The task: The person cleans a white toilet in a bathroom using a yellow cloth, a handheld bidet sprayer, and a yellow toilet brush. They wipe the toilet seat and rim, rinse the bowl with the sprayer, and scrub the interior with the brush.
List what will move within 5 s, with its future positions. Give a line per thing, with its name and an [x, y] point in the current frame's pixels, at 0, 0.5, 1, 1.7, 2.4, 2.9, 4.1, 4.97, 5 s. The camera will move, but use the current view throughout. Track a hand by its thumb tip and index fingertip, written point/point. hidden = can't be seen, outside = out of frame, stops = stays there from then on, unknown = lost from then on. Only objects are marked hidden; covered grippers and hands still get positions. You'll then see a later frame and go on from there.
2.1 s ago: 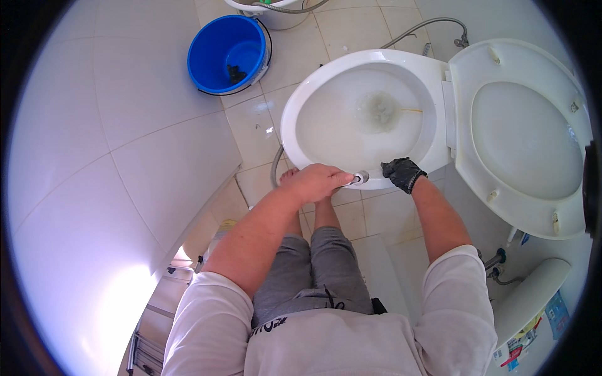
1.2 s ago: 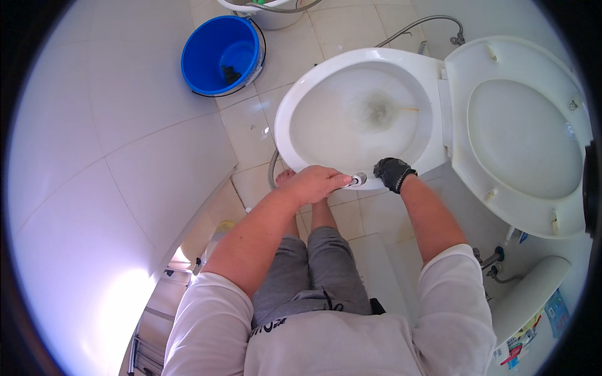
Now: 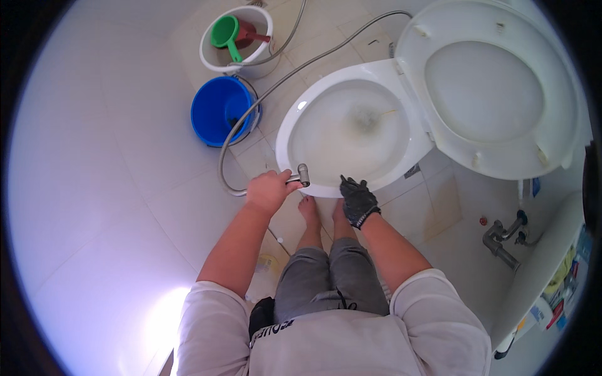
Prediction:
chrome handheld bidet sprayer: [299, 177] [300, 175] [318, 178] [328, 179] [306, 221] [325, 218] [294, 191] [282, 195] [284, 194]
yellow scraper tool: hidden [531, 311] [531, 311] hidden [398, 181] [389, 166] [302, 143] [333, 100] [338, 100]
left hand: [299, 185]/[287, 176] [303, 186]/[287, 178] [318, 191]/[304, 171] [327, 197]/[308, 175] [302, 235]/[294, 215] [323, 231]/[314, 212] [296, 202]/[286, 183] [283, 208]/[277, 186] [285, 207]/[279, 185]
right hand: [349, 197]/[343, 186] [425, 257]/[431, 238] [515, 322]/[521, 315] unknown

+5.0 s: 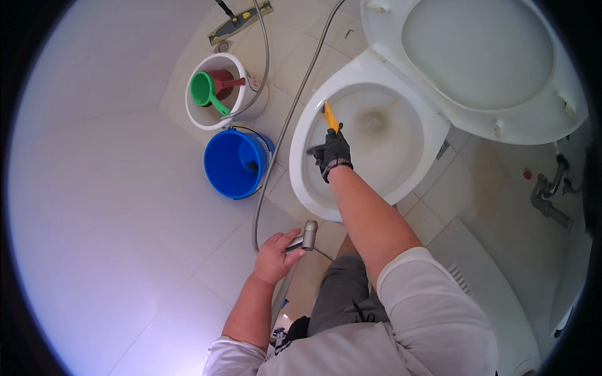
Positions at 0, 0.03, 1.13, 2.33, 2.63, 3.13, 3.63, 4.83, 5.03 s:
chrome handheld bidet sprayer: [305, 240] [307, 238] [331, 233] [383, 209] [398, 212] [431, 218] [442, 223] [444, 228] [448, 234]
yellow scraper tool: [330, 117] [335, 115] [410, 110] [391, 144] [419, 159] [446, 156] [443, 153] [506, 186] [523, 212]
left hand: [308, 253]/[299, 231] [309, 252]/[300, 229] [331, 246]/[322, 224] [379, 228]/[366, 205] [396, 236]/[379, 208] [425, 241]/[408, 211] [438, 243]/[419, 218] [447, 245]/[424, 221] [452, 252]/[428, 228]
right hand: [338, 123]/[338, 121] [334, 127]/[335, 125] [425, 131]/[412, 117] [395, 169]/[397, 153] [423, 174]/[418, 165] [454, 169]/[447, 172] [449, 185]/[446, 160] [507, 223]/[510, 198] [519, 245]/[524, 225]

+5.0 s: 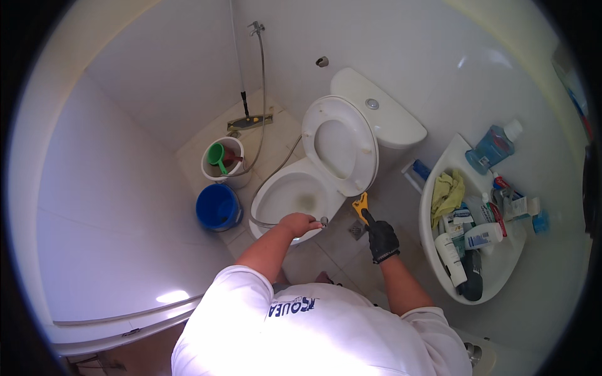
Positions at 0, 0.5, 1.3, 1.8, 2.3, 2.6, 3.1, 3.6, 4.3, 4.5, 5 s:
chrome handheld bidet sprayer: [322, 222] [318, 212] [297, 182] [298, 151] [347, 187] [357, 218] [329, 230] [285, 206] [265, 204] [270, 196] [285, 199]
yellow scraper tool: [361, 207] [374, 213] [379, 215] [383, 219] [420, 265] [420, 271] [416, 259] [450, 241] [471, 182] [451, 210] [451, 210]
left hand: [322, 225]/[314, 224] [318, 217]/[311, 214] [295, 186]/[292, 184] [294, 157]/[291, 150] [342, 197]/[336, 183] [355, 227]/[347, 214] [329, 236]/[320, 228] [284, 210]/[278, 209] [263, 209]/[258, 206] [269, 201]/[263, 199] [286, 205]/[278, 202]
right hand: [371, 230]/[365, 213] [383, 242]/[379, 221] [384, 257]/[387, 228] [385, 259]/[391, 231] [413, 289]/[423, 272] [410, 298]/[421, 277] [409, 283]/[418, 264] [444, 270]/[459, 250] [474, 219]/[476, 194] [462, 158]/[462, 139] [371, 108]/[385, 110]

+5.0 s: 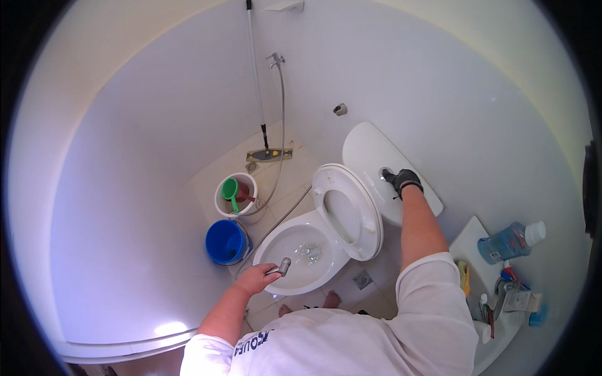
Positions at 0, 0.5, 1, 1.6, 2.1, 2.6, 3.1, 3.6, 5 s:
chrome handheld bidet sprayer: [281, 268] [281, 266] [278, 278] [271, 283] [268, 283] [269, 283] [270, 284] [269, 287] [253, 277]
left hand: [280, 276]/[275, 268] [279, 275]/[274, 266] [276, 285]/[271, 279] [270, 289]/[265, 284] [268, 288]/[262, 285] [268, 290]/[262, 286] [270, 290]/[264, 286] [268, 292]/[262, 289] [249, 281]/[247, 275]
right hand: [385, 174]/[401, 173] [388, 178]/[399, 182] [388, 172]/[399, 176] [390, 172]/[399, 175] [392, 175]/[399, 176] [389, 173]/[397, 175] [390, 171]/[398, 173] [389, 170]/[398, 173] [502, 338]/[504, 328]

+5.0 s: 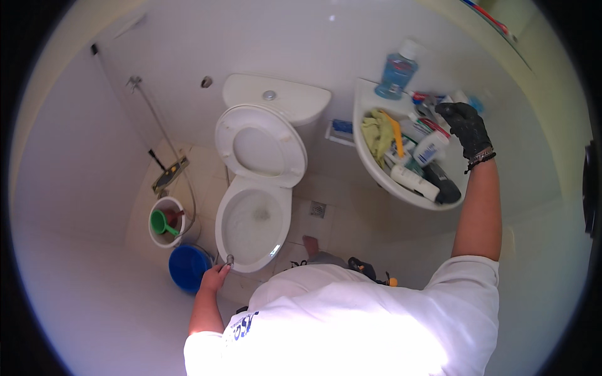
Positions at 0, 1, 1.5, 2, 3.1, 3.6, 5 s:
chrome handheld bidet sprayer: [229, 261] [246, 266] [243, 265] [228, 280] [224, 277] [224, 266] [226, 286]
left hand: [228, 267]/[223, 266] [251, 268]/[244, 274] [248, 267]/[243, 273] [232, 282]/[228, 282] [227, 282]/[220, 281] [227, 271]/[219, 272] [239, 292]/[225, 286]
right hand: [445, 112]/[439, 108] [365, 111]/[360, 105] [351, 119]/[344, 111] [332, 161]/[327, 149] [386, 182]/[388, 181] [369, 139]/[369, 128] [305, 179]/[301, 170]

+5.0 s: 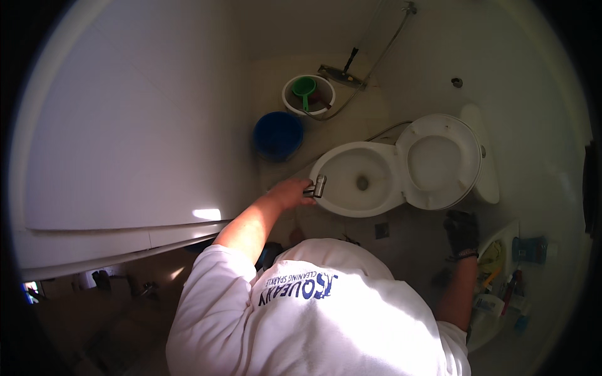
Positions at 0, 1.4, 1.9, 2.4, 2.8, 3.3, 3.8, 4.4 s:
chrome handheld bidet sprayer: [316, 188] [457, 62] [460, 66] [465, 73] stops
left hand: [314, 203]/[309, 186] [459, 69]/[453, 62] [461, 73]/[456, 67] [456, 90]/[440, 77] [317, 200]/[310, 197] [237, 274]/[230, 272] [235, 309]/[234, 308] [238, 268]/[233, 265]
right hand: [448, 222]/[451, 214] [466, 158]/[476, 146] [466, 160]/[476, 147] [467, 157]/[475, 145] [470, 158]/[478, 143] [483, 145]/[483, 139] [419, 151]/[416, 146] [469, 154]/[469, 145]

